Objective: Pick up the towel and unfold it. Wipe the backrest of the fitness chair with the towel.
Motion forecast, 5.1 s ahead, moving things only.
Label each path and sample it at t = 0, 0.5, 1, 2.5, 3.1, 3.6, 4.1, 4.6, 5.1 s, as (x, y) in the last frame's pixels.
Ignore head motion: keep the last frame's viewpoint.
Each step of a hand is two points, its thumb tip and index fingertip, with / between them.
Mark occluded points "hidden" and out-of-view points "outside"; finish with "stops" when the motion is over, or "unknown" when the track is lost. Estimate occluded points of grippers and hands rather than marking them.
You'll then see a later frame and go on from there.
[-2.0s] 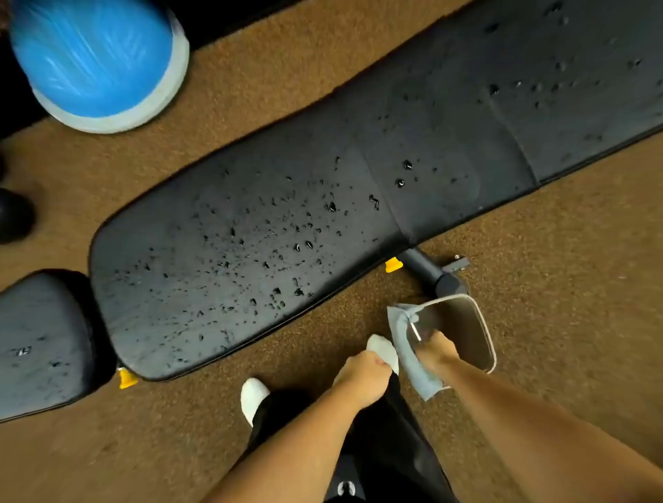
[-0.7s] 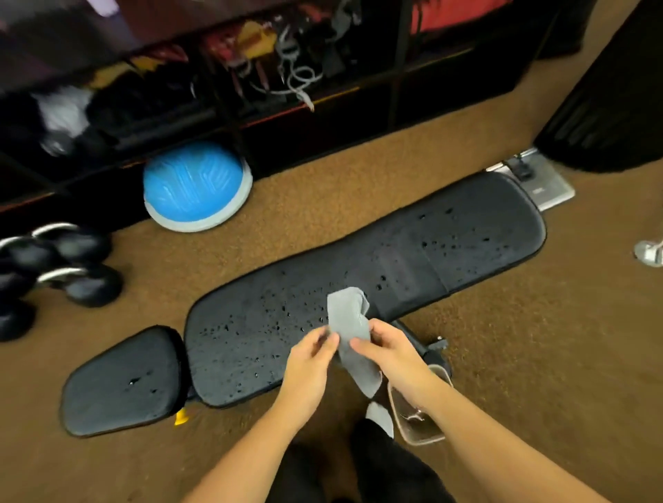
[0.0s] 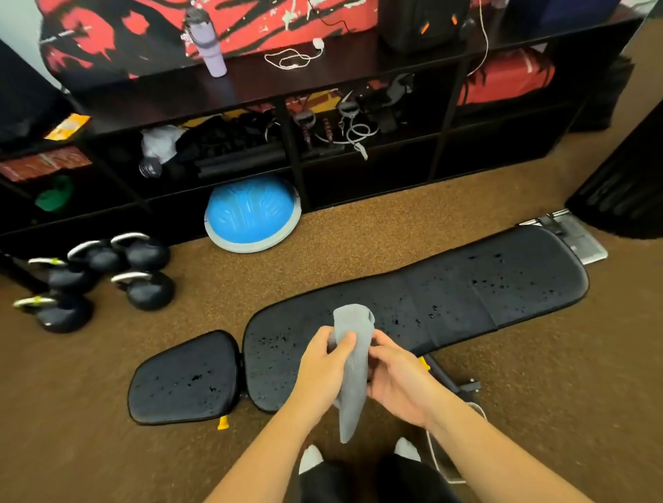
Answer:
gray towel: (353, 363) (308, 347) (275, 377) (302, 352) (440, 308) (575, 213) (510, 239) (523, 225) (516, 228)
left hand: (352, 331)/(347, 349) (294, 329)/(280, 367) (252, 330)/(267, 337) (282, 295)/(297, 302) (426, 281)/(430, 286) (446, 281)/(442, 278) (448, 267)/(432, 253) (451, 261)/(434, 256) (437, 249)/(433, 256)
right hand: (366, 349)/(349, 335) (311, 342)/(296, 338) (283, 340)/(271, 363) (325, 321)/(296, 330) (459, 286)/(437, 292) (552, 215)/(547, 237) (489, 247)/(489, 242) (504, 224)/(507, 233) (483, 228)/(483, 236)

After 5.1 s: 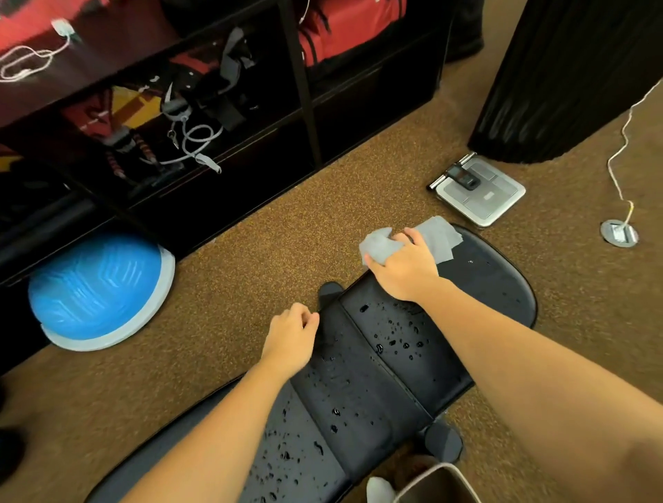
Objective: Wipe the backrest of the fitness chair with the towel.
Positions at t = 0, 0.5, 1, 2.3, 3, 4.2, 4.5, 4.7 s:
gray towel: (411, 241) (417, 245) (386, 264) (447, 237) (422, 253) (474, 306) (478, 330) (462, 358)
left hand: (313, 312)/(312, 322) (314, 302)/(313, 305) (315, 299)/(313, 315) (317, 297)/(316, 325) stops
right hand: (367, 255)/(374, 260) (368, 255)/(385, 237) (355, 280)/(365, 276) (401, 244)/(412, 220) (380, 274)/(387, 248) (444, 333)/(465, 300) (452, 357)/(477, 337) (459, 391)/(470, 336)

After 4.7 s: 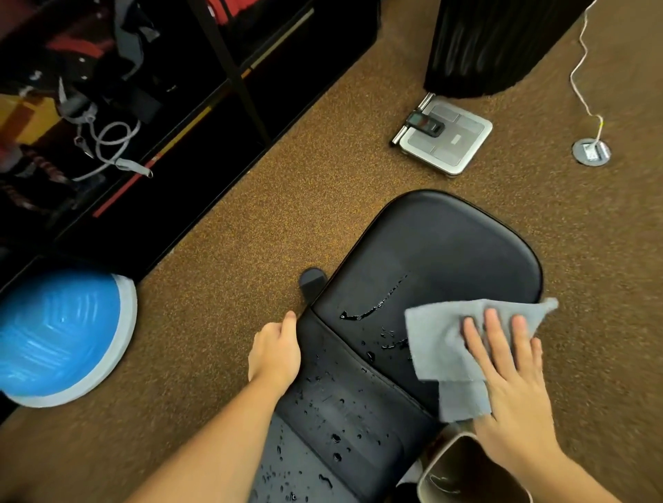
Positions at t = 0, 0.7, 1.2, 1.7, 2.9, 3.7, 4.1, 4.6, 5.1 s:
gray towel: (466, 347) (443, 387) (424, 372) (442, 362) (432, 337) (416, 341) (436, 333) (378, 336) (438, 245)
right hand: (469, 385)/(471, 321) (417, 434)/(403, 384) (400, 414)/(389, 365) (451, 406)/(431, 345) (411, 369)/(408, 316) (421, 374)/(393, 318) (435, 360)/(445, 310) (347, 365)/(333, 310) (403, 265)/(399, 212)

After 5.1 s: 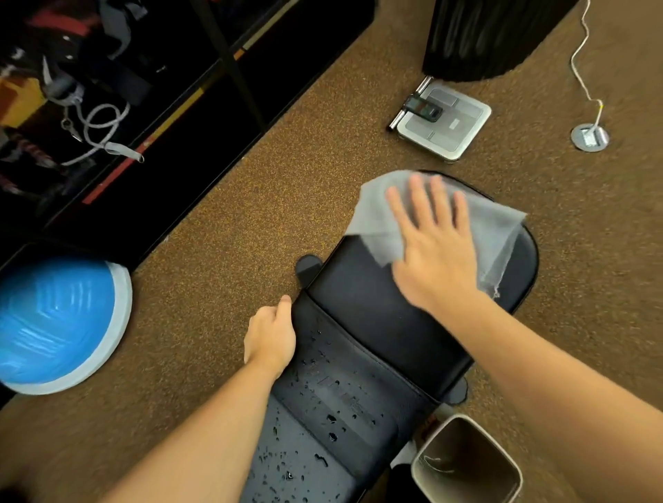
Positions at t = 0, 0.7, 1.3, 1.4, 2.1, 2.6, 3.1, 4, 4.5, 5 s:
gray towel: (435, 226) (475, 230) (365, 232) (360, 252) (515, 247) (557, 230) (440, 331) (424, 216) (535, 211) (475, 354)
right hand: (399, 247)/(396, 192) (492, 255)/(490, 202) (318, 261)/(334, 258) (315, 287)/(331, 283) (498, 288)/(529, 251) (529, 212)/(513, 234) (446, 365)/(413, 315) (407, 251)/(399, 211) (530, 240)/(517, 235) (486, 327)/(467, 328)

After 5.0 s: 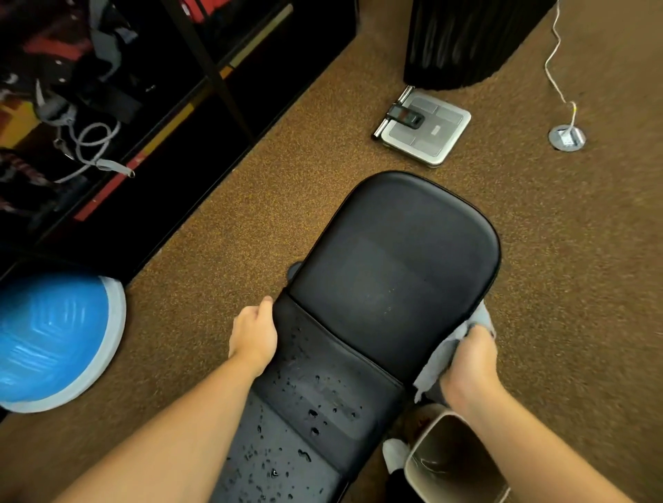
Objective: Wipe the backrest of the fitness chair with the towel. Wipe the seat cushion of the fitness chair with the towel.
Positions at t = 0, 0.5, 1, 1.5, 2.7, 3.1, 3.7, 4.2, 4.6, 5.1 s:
gray towel: (452, 345) (416, 372) (433, 312) (385, 281) (338, 265) (202, 401) (204, 400) (197, 408) (185, 422) (181, 452)
left hand: (263, 294)/(270, 326) (264, 293)/(271, 313) (263, 319)/(277, 338) (258, 348)/(252, 327) outside/(179, 488) outside outside outside/(119, 478) (114, 499)/(122, 472) outside/(139, 487)
right hand: (460, 319)/(444, 321) (446, 338)/(435, 343) (405, 349)/(428, 309) (348, 312)/(352, 282) (302, 261)/(311, 265) (161, 416)/(203, 406) (205, 413)/(214, 399) (168, 446)/(187, 394) (154, 464)/(176, 409) (160, 496)/(169, 441)

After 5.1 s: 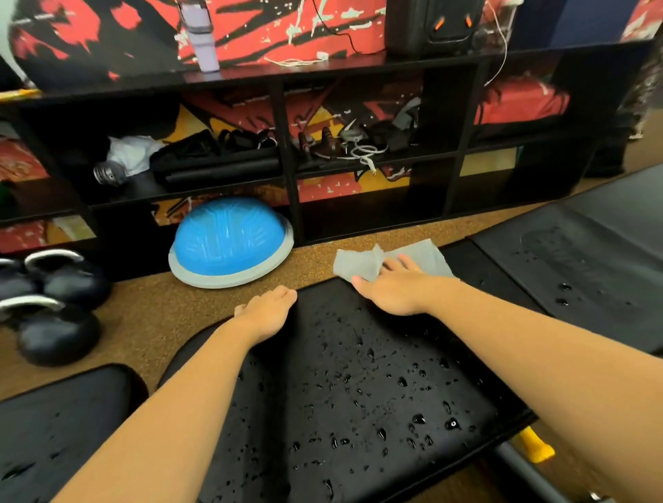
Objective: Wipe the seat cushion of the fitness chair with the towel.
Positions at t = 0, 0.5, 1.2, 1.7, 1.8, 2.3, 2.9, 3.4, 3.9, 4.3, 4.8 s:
gray towel: (388, 263) (358, 272) (408, 263) (579, 218) (525, 235) (519, 237) (546, 219) (542, 223) (557, 246) (546, 227) (370, 275)
left hand: (288, 291)/(293, 303) (282, 293)/(286, 307) (335, 285)/(334, 288) (325, 277)/(313, 291) (344, 272)/(334, 281) (376, 270)/(365, 277) (375, 277)/(362, 273) (372, 278)/(361, 272) (364, 286)/(357, 275) (365, 285)/(355, 275) (280, 298)/(290, 291)
right hand: (359, 276)/(370, 262) (332, 285)/(342, 274) (386, 276)/(392, 269) (530, 223)/(546, 204) (497, 251)/(487, 232) (491, 255)/(486, 233) (526, 230)/(516, 217) (517, 233)/(519, 213) (526, 265)/(520, 238) (498, 233)/(508, 216) (338, 291)/(344, 272)

